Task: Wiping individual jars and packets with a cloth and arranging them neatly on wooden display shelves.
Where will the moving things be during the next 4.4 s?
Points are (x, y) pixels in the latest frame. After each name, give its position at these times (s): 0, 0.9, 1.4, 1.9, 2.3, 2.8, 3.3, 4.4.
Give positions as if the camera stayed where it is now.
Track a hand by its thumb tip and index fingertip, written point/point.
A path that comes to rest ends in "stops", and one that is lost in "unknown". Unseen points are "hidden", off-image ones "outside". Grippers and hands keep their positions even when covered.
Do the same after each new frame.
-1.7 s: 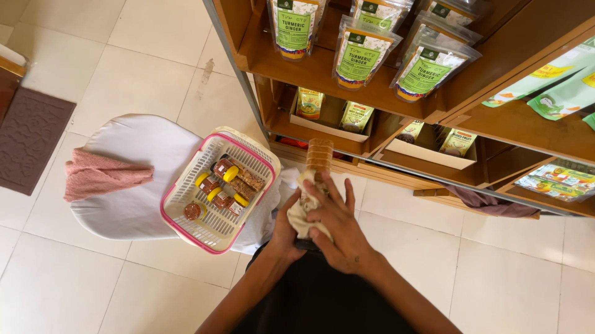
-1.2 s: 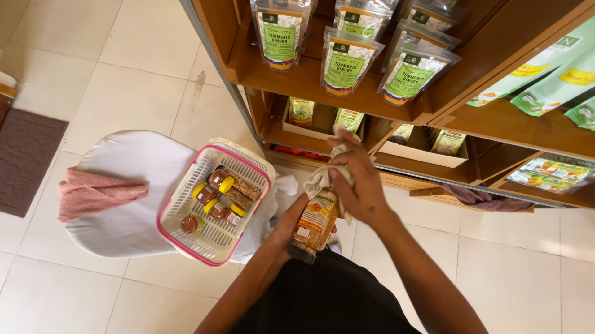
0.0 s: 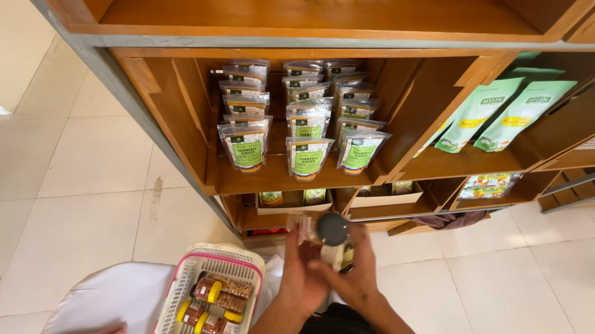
cream patterned cloth: (337, 256) (589, 82) outside outside outside outside outside outside
tall jar of minced fried garlic: (327, 243) (555, 11) outside outside outside outside outside hidden
left hand: (293, 229)/(322, 223) (441, 130)/(416, 16) outside outside outside outside outside outside
right hand: (312, 263)/(341, 224) (546, 51)/outside outside outside outside outside outside outside

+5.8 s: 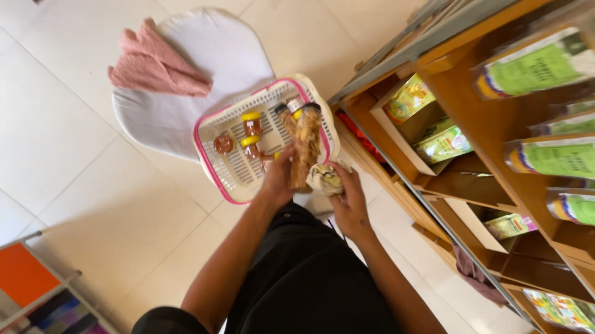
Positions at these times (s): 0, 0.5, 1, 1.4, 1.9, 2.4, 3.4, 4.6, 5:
cream patterned cloth: (324, 179) (405, 183) (483, 178) (415, 260) (555, 264) (484, 302) (585, 267) (551, 285) (476, 276)
tall jar of sliced fried garlic: (305, 145) (373, 180) (405, 227) (395, 179) (439, 249) (499, 219) (481, 272) (448, 278) (454, 217)
left hand: (294, 147)/(306, 133) (359, 184)/(363, 167) (390, 229)/(410, 203) (386, 192)/(399, 178) (438, 225)/(454, 214) (472, 212)/(491, 225) (462, 305)/(475, 240) (475, 248)/(483, 238) (446, 210)/(454, 216)
right hand: (333, 196)/(327, 164) (384, 195)/(415, 157) (491, 180)/(486, 159) (410, 273)/(431, 232) (545, 272)/(593, 239) (470, 311)/(506, 284) (580, 267)/(584, 246) (536, 284)/(565, 267) (468, 287)/(485, 258)

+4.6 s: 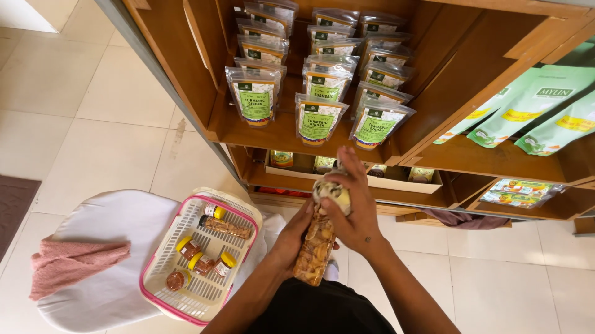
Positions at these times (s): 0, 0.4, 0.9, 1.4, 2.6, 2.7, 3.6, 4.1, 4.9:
cream patterned cloth: (332, 194) (307, 224) (346, 221) (441, 168) outside outside hidden (224, 199) (229, 240)
tall jar of sliced fried garlic: (318, 239) (302, 199) (319, 193) (424, 117) outside outside hidden hidden hidden
left hand: (309, 207)/(327, 196) (291, 199)/(311, 197) (297, 183)/(320, 162) (384, 179)/(383, 107) unknown
right hand: (324, 200)/(328, 179) (311, 234)/(300, 209) (324, 232)/(330, 193) (400, 182)/(422, 121) outside outside unknown

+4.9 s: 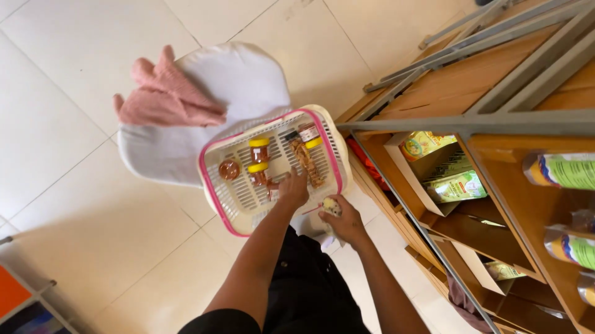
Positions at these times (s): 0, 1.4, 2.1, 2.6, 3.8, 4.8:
cream patterned cloth: (330, 207) (477, 268) outside outside outside outside
tall jar of sliced fried garlic: (306, 161) (418, 293) outside (475, 304) outside outside
left hand: (303, 194)/(306, 177) (439, 285)/(439, 263) outside/(513, 308) (487, 295)/(492, 300) outside/(521, 323) outside
right hand: (319, 214)/(326, 200) (493, 267)/(497, 249) outside outside outside outside

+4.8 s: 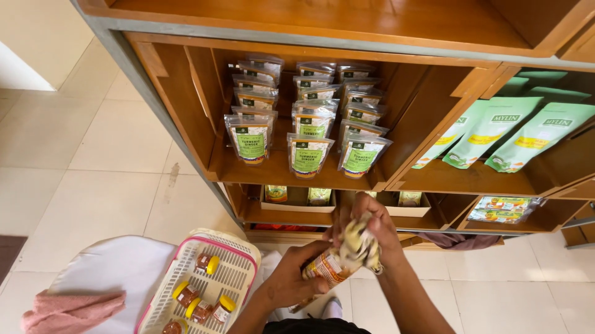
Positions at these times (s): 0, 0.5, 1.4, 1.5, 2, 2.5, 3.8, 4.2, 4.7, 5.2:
cream patterned cloth: (359, 244) (340, 253) (473, 162) (492, 144) outside outside outside outside outside outside
tall jar of sliced fried garlic: (325, 270) (300, 206) (458, 62) (485, 22) outside outside outside stops
left hand: (328, 288)/(335, 248) (273, 196)/(299, 189) (426, 18)/outside outside outside outside outside outside outside outside
right hand: (357, 224)/(349, 220) (346, 246)/(346, 234) (433, 140)/(463, 77) (456, 111)/(488, 46) outside outside outside outside outside outside

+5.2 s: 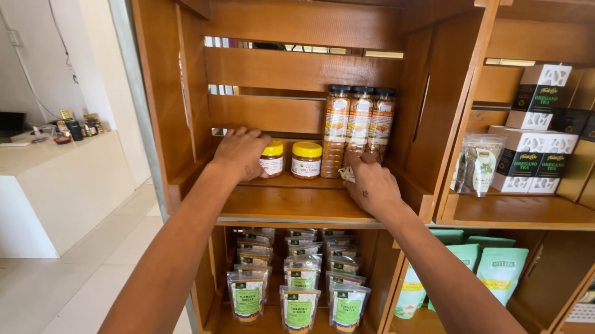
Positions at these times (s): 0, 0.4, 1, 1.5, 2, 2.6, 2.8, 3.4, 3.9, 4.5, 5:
cream patterned cloth: (348, 173) (291, 172) (285, 170) (253, 208) outside outside outside outside outside outside outside
yellow-lidded chili flakes jar: (233, 155) (233, 155) (253, 158) (227, 161) hidden hidden hidden hidden hidden hidden hidden
left hand: (264, 177)/(268, 142) (268, 174)/(274, 137) (235, 162)/(238, 155) (230, 221)/(232, 180) outside outside outside outside outside outside outside
right hand: (347, 186)/(351, 163) (290, 183)/(289, 158) (287, 180)/(273, 162) (247, 222)/(245, 201) outside outside outside outside outside outside outside

